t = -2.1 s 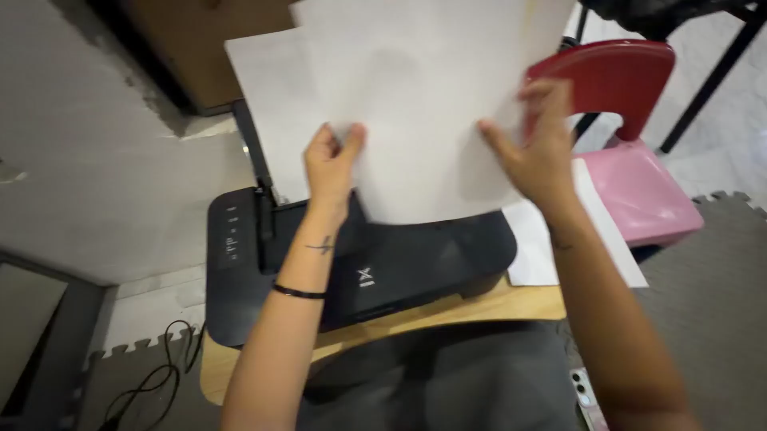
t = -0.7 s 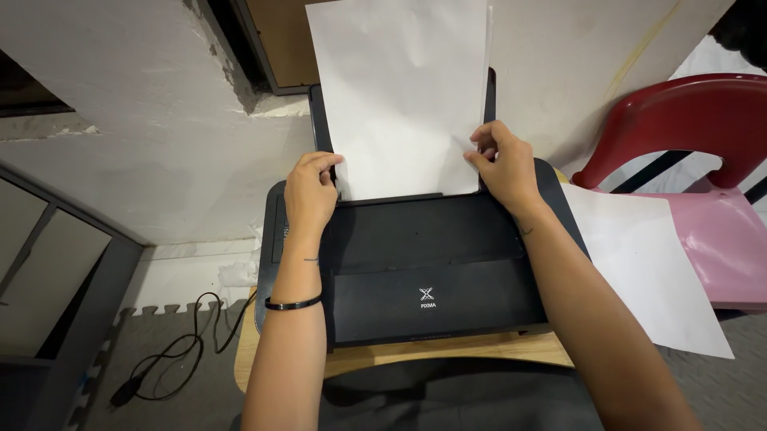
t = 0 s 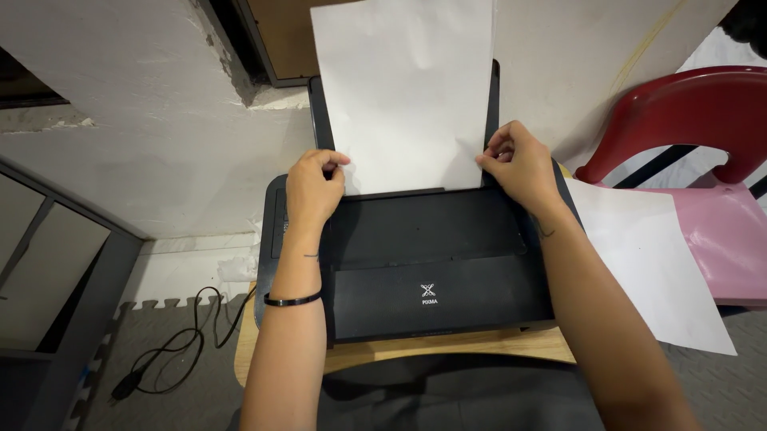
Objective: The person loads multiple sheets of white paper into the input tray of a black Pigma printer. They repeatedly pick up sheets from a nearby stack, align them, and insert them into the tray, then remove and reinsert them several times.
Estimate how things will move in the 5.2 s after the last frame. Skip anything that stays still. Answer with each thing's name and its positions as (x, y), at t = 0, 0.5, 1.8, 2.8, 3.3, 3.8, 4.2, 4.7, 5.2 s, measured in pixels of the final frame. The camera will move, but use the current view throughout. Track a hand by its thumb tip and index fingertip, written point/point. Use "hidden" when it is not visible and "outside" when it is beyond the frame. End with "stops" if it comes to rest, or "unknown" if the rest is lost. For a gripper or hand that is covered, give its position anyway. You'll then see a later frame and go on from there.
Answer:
white paper sheet: (406, 92) (403, 96) (408, 91) (377, 94) (377, 94) (377, 94) hidden hidden hidden
white paper sheet: (645, 263) (645, 263) (645, 263) (634, 257) (626, 244) (579, 109) (421, 95) (417, 79) (402, 92)
left hand: (338, 171)/(345, 163) (329, 151)/(326, 127) (361, 183)/(331, 142) (631, 284)/(630, 280) (644, 258)/(654, 216) (496, 141)/(484, 147) (361, 122)/(357, 121) (348, 150)/(353, 133) (343, 164)/(342, 147)
right hand: (480, 159)/(493, 148) (484, 150)/(495, 125) (476, 145)/(488, 125) (605, 332)/(606, 310) (723, 239)/(728, 233) (690, 64)/outside (495, 151)/(516, 122) (472, 127)/(480, 117) (471, 150)/(482, 129)

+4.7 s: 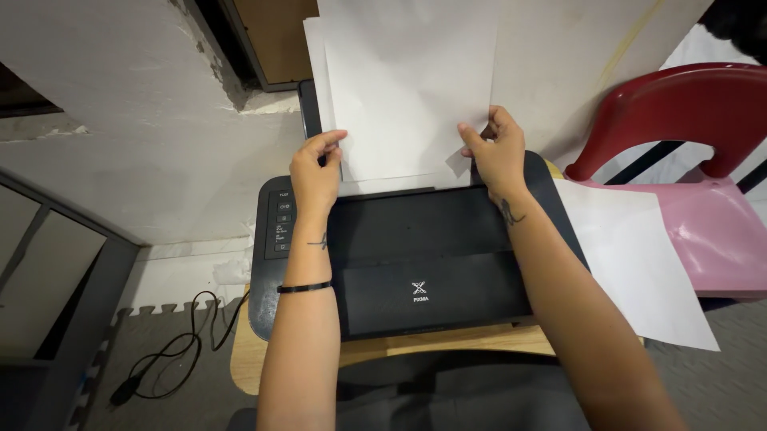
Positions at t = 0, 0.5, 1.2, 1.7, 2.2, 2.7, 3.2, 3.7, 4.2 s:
white paper sheet: (407, 78) (392, 92) (395, 97) (397, 96) (394, 95) (402, 98) (397, 98) (398, 98) (406, 103)
left hand: (339, 150)/(343, 133) (335, 164)/(333, 148) (321, 150)/(309, 128) (329, 151)/(337, 135) (328, 141)/(321, 119) (332, 151)/(317, 113) (331, 153)/(313, 117) (335, 161)/(323, 139) (402, 158)/(405, 137)
right hand: (461, 125)/(469, 115) (461, 148)/(472, 127) (467, 154)/(476, 146) (468, 145)/(475, 124) (467, 140)/(471, 141) (469, 139)/(474, 137) (466, 143)/(477, 109) (469, 136)/(479, 117) (573, 179)/(574, 170)

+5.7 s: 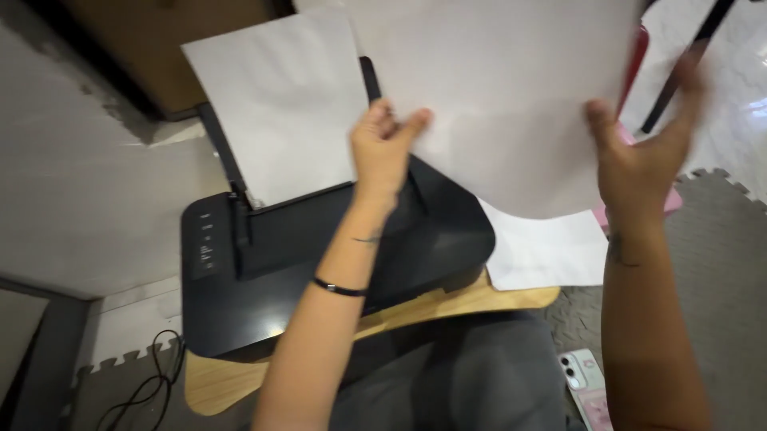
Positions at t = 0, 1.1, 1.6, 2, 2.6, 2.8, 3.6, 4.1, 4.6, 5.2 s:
white paper sheet: (497, 90) (274, 84) (277, 94) (279, 97) (281, 97) (286, 97) (287, 107) stops
white paper sheet: (545, 245) (545, 245) (545, 245) (545, 245) (545, 245) (545, 245) (529, 210) (541, 209) (531, 203) (451, 100)
left hand: (424, 113)/(412, 117) (243, 171)/(238, 156) (249, 181)/(239, 168) (229, 162)/(207, 133) (236, 160)/(219, 137) (243, 162)/(229, 144) (466, 210)/(471, 197) (515, 242)/(519, 239) (519, 237)/(526, 199) (386, 123)/(384, 125)
right hand: (583, 110)/(653, 63) (360, 125)/(365, 104) (363, 140)/(368, 122) (369, 150)/(372, 136) (364, 131)/(371, 130) (365, 136)/(373, 134) (512, 273)/(510, 249) (510, 279)/(509, 265) (543, 222)/(532, 214) (508, 106)/(568, 68)

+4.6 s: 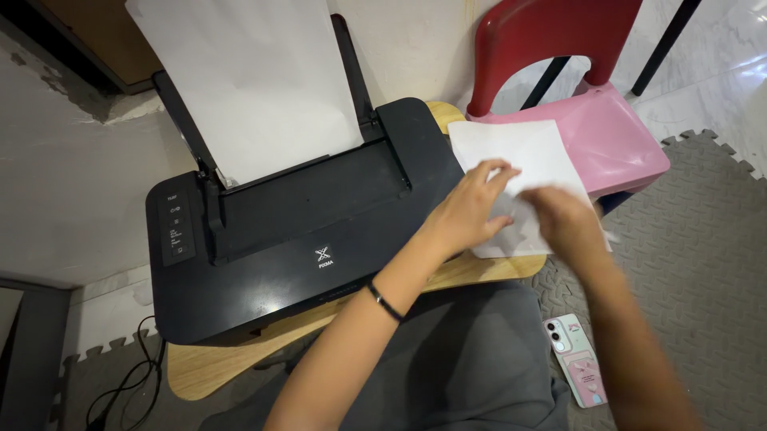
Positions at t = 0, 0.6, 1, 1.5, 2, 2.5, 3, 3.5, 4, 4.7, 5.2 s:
white paper sheet: (521, 180) (425, 65) (258, 61) (239, 60) (237, 63) (232, 70) (233, 72) (234, 73) (246, 72) (239, 75) (252, 82)
left hand: (509, 217)/(517, 176) (362, 95)/(360, 97) (207, 115)/(175, 107) (213, 148)/(207, 129) (220, 165)/(204, 126) (204, 155)/(195, 143) (193, 152)/(184, 129) (203, 144)/(174, 114) (213, 141)/(188, 110) (237, 156)/(188, 125) (398, 176)/(398, 149)
right hand: (534, 199)/(523, 192) (496, 71)/(565, 23) (359, 111)/(356, 103) (332, 103)/(330, 94) (337, 97)/(337, 95) (339, 108)/(336, 101) (344, 115)/(341, 108) (347, 106)/(353, 70) (347, 98)/(355, 99) (356, 123)/(363, 106) (506, 229)/(508, 205)

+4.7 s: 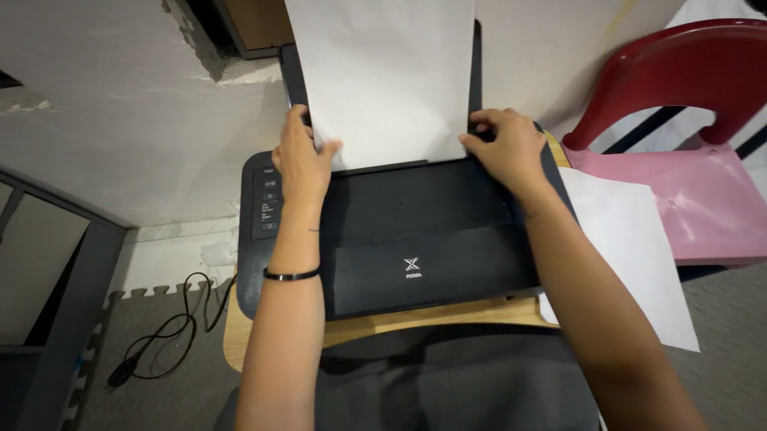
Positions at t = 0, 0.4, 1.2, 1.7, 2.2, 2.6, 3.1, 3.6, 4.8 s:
white paper sheet: (387, 72) (412, 84) (412, 84) hidden hidden hidden hidden hidden hidden
white paper sheet: (618, 254) (613, 252) (729, 178) (412, 66) (372, 35) (381, 49) (378, 60) (385, 60) (386, 60)
left hand: (340, 146)/(303, 107) (509, 205)/(520, 178) (655, 214)/(643, 178) (353, 82)/(326, 65) (319, 115)/(301, 93) (325, 146)/(314, 110) (321, 124)/(294, 84) (318, 114)/(289, 81) (332, 119)/(295, 79)
right hand: (469, 138)/(479, 123) (607, 284)/(614, 258) outside (495, 93)/(525, 75) (443, 68)/(440, 69) (446, 88)/(451, 83) (458, 96)/(470, 87) (455, 94)/(486, 67) (449, 95)/(474, 56)

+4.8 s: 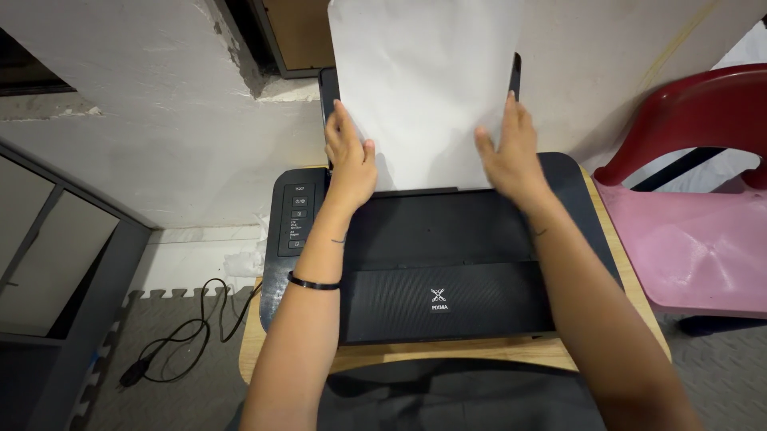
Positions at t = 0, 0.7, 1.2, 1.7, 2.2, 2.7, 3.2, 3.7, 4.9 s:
left hand: (368, 141)/(335, 101) (375, 154)/(346, 109) (368, 151)/(342, 111) (368, 136)/(349, 109) (370, 152)/(346, 119) (398, 152)/(392, 132) (405, 166)/(400, 138) (404, 160)/(400, 136) (421, 155)/(409, 127)
right hand: (487, 125)/(516, 89) (488, 144)/(504, 142) (487, 132)/(510, 106) (490, 130)/(509, 108) (493, 130)/(514, 99) (417, 154)/(431, 133) (413, 156)/(417, 137) (416, 154)/(421, 146) (437, 143)/(446, 123)

